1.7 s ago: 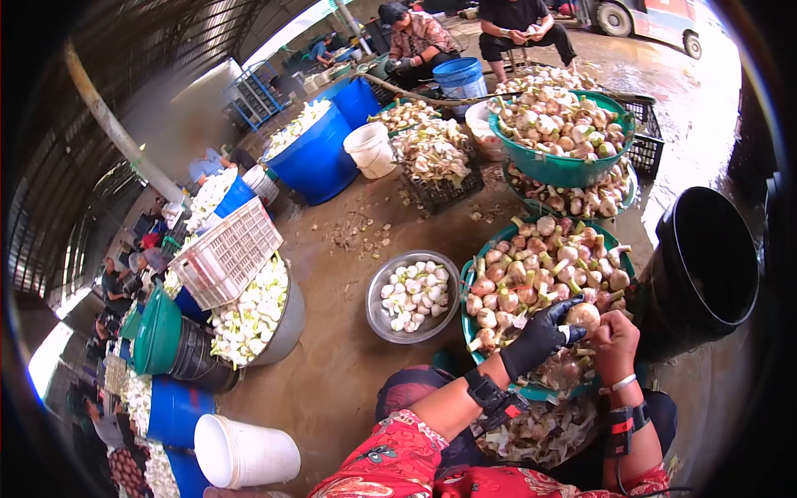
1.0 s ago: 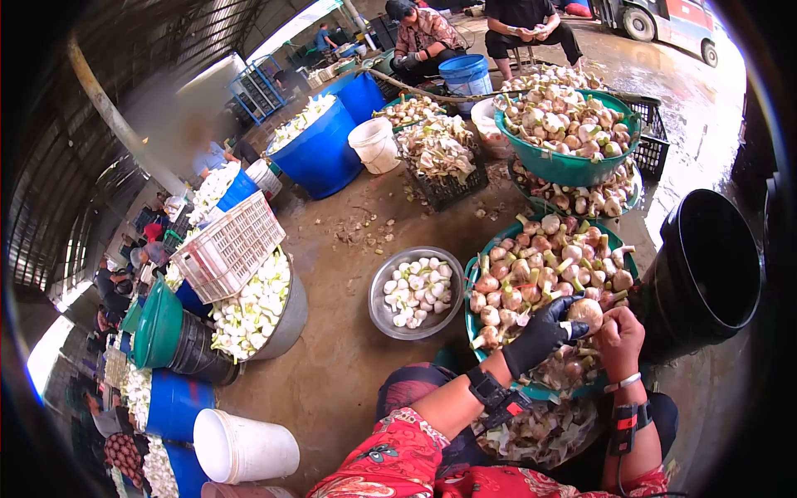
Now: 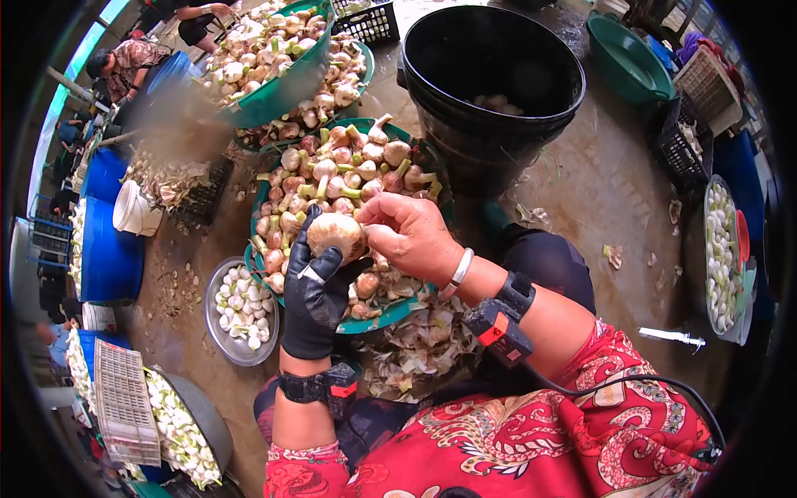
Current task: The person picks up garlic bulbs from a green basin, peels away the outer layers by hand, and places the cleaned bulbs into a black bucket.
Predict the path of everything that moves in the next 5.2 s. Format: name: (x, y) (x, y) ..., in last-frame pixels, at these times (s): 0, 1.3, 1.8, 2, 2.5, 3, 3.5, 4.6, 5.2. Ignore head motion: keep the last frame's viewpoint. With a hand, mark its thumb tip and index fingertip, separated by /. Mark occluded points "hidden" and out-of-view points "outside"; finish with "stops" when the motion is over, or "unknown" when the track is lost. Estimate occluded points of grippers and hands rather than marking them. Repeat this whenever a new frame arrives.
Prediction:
garlic bulb: (335, 235) (355, 237) (365, 249) (376, 243) (364, 247) (368, 228) (359, 299) (270, 235) (315, 219)
left hand: (334, 251)/(329, 215) (323, 243)/(332, 226) (343, 258)/(347, 232) (346, 265)/(349, 235) (327, 268)/(328, 258) (349, 261)/(325, 202) (329, 279)/(328, 261) (265, 257)/(271, 239) (295, 236)/(315, 228)
right hand: (373, 229)/(365, 225) (342, 269)/(344, 211) (367, 212)/(356, 223) (372, 206)/(356, 222) (376, 212)/(351, 256) (382, 192)/(351, 251) (356, 268)/(340, 322) (391, 177)/(364, 171) (356, 252)/(367, 208)

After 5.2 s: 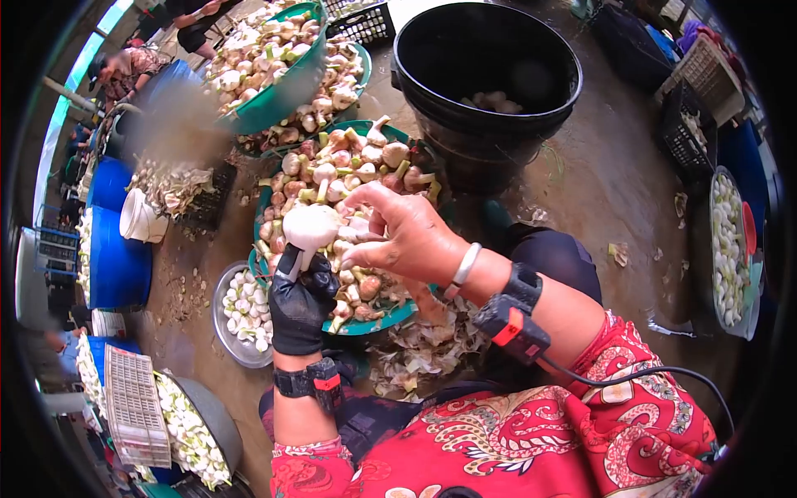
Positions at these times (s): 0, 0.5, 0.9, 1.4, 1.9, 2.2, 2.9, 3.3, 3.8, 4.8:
garlic bulb: (310, 227) (344, 246) hidden hidden hidden hidden hidden hidden hidden hidden
garlic bulb: hidden hidden hidden hidden hidden hidden (357, 237) (351, 246) (354, 249) (351, 257)
left hand: (291, 244)/(310, 236) (336, 267)/(345, 252) (327, 166)/(347, 131) (390, 260)/(384, 242) (417, 260)/(414, 255) (425, 255)/(424, 251) (315, 252)/(323, 226) (316, 253)/(325, 241) (332, 270)/(336, 256) (331, 273)/(321, 241)
right hand: (347, 260)/(357, 216) (404, 185)/(415, 191) (422, 333)/(419, 330) (412, 231)/(413, 224) (407, 211)/(409, 205) (406, 205)/(405, 197) (346, 272)/(343, 208) (340, 278)/(334, 222) (353, 211)/(339, 237) (346, 229)/(337, 240)

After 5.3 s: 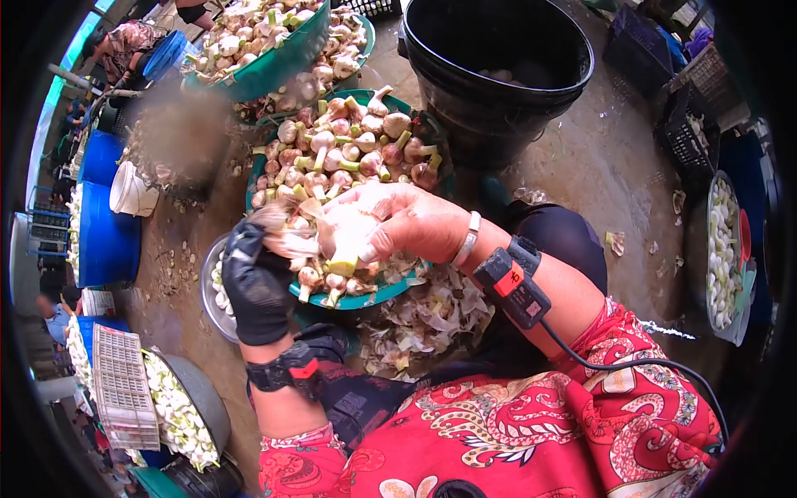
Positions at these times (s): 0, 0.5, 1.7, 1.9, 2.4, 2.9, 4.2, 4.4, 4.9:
garlic bulb: (347, 232) (357, 216) (354, 232) (346, 229) (325, 221) (383, 197) (371, 203) (375, 218) (379, 209)
left hand: (278, 236)/(279, 216) (323, 238)/(318, 220) (337, 246)/(337, 217) (319, 238)/(321, 215) (293, 232)/(308, 216) (352, 237)/(355, 220) (348, 238)/(354, 220) (349, 240)/(356, 226) (349, 238)/(350, 216)
right hand: (364, 254)/(329, 214) (359, 243)/(339, 217) (369, 266)/(347, 234) (367, 262)/(363, 245) (406, 301)/(380, 288) (394, 175)/(369, 192) (359, 212)/(361, 192) (374, 208)/(366, 206) (392, 181)/(361, 182)

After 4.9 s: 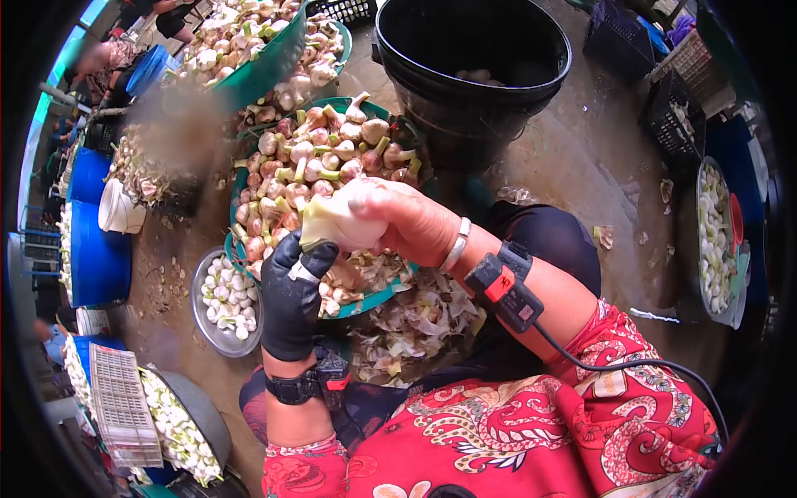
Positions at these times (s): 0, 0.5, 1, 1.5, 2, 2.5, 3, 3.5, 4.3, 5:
garlic bulb: (352, 220) (354, 230) (382, 259) (339, 223) (311, 234) (328, 234) (312, 239) (325, 233) (317, 217) hidden
left hand: (325, 250)/(325, 228) (314, 255)/(321, 238) (247, 254)/(251, 230) (334, 250)/(330, 201) (331, 249)/(308, 202) (347, 247)/(332, 209) (303, 260)/(304, 208) (322, 246)/(319, 206) (295, 217)/(317, 193) (407, 260)/(398, 243)
right hand: (362, 192)/(333, 194) (347, 261)/(332, 219) (428, 237)/(332, 225) (347, 251)/(321, 190) (339, 235)/(319, 206) (348, 225)/(348, 214) (389, 259)/(390, 251) (354, 244)/(347, 225) (396, 273)/(387, 271) (420, 221)/(423, 216)

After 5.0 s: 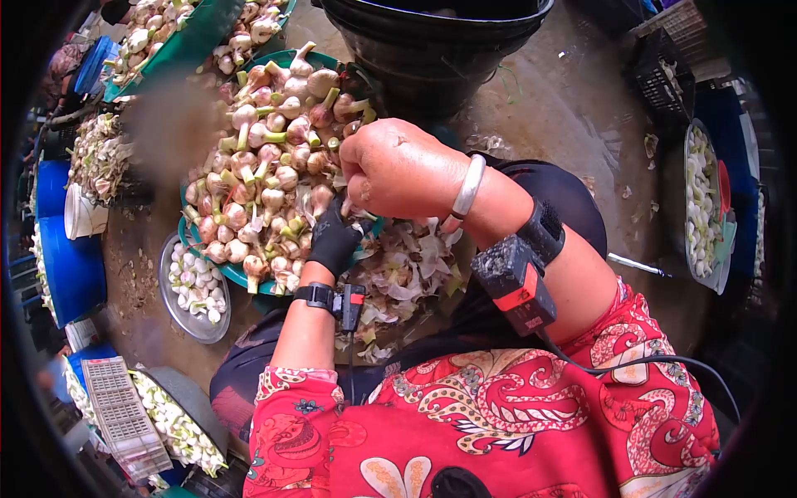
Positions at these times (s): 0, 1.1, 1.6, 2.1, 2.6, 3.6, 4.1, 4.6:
garlic bulb: hidden hidden (298, 191) (264, 217) (269, 237) (269, 221) (257, 219) (256, 199)
left hand: (367, 225)/(355, 205) (353, 199)/(347, 188) (241, 232)/(244, 216) (243, 233)/(250, 214) (247, 260)/(248, 229) (257, 244)/(255, 217) (243, 251)/(240, 227) (246, 246)/(246, 228)
right hand: (365, 191)/(369, 184) (353, 152)/(359, 140) (294, 221)/(289, 167) (272, 264)/(251, 183) (274, 265)/(248, 211) (257, 197)/(253, 195) (247, 178)/(237, 203) (252, 179)/(244, 194)

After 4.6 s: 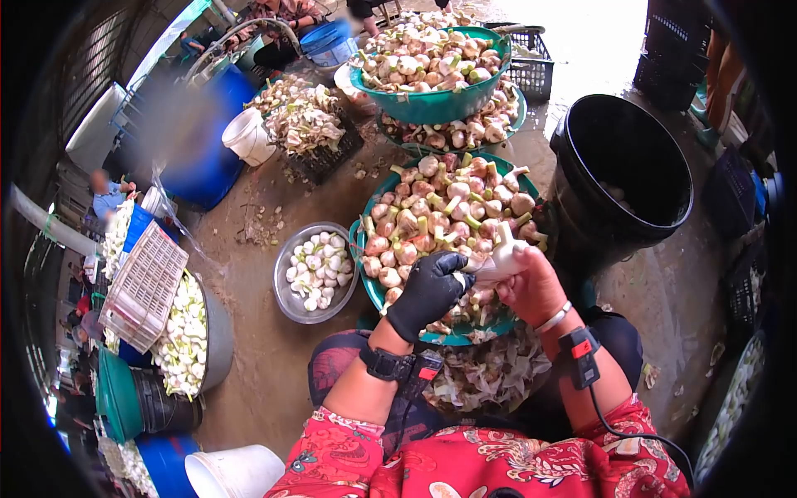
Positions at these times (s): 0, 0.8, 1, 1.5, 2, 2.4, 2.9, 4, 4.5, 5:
garlic bulb: (508, 259) (532, 282) (525, 258) (520, 246) (525, 256) (514, 258) (510, 255) (495, 250) (477, 251) (491, 249)
left hand: (468, 279)/(473, 269) (444, 270)/(457, 260) (466, 276)/(464, 276) (490, 303)/(482, 297) (228, 329)/(223, 309) (269, 390)/(258, 379) (286, 377)/(277, 367) (510, 278)/(491, 225) (494, 274)/(478, 226) (504, 275)/(490, 226)
right hand: (520, 248)/(496, 251) (556, 258)/(500, 275) (547, 252)/(510, 252) (530, 254)/(519, 221) (541, 260)/(518, 236) (533, 264)/(510, 236) (529, 256)/(508, 232) (504, 262)/(498, 226) (500, 252)/(495, 242) (510, 254)/(508, 259)

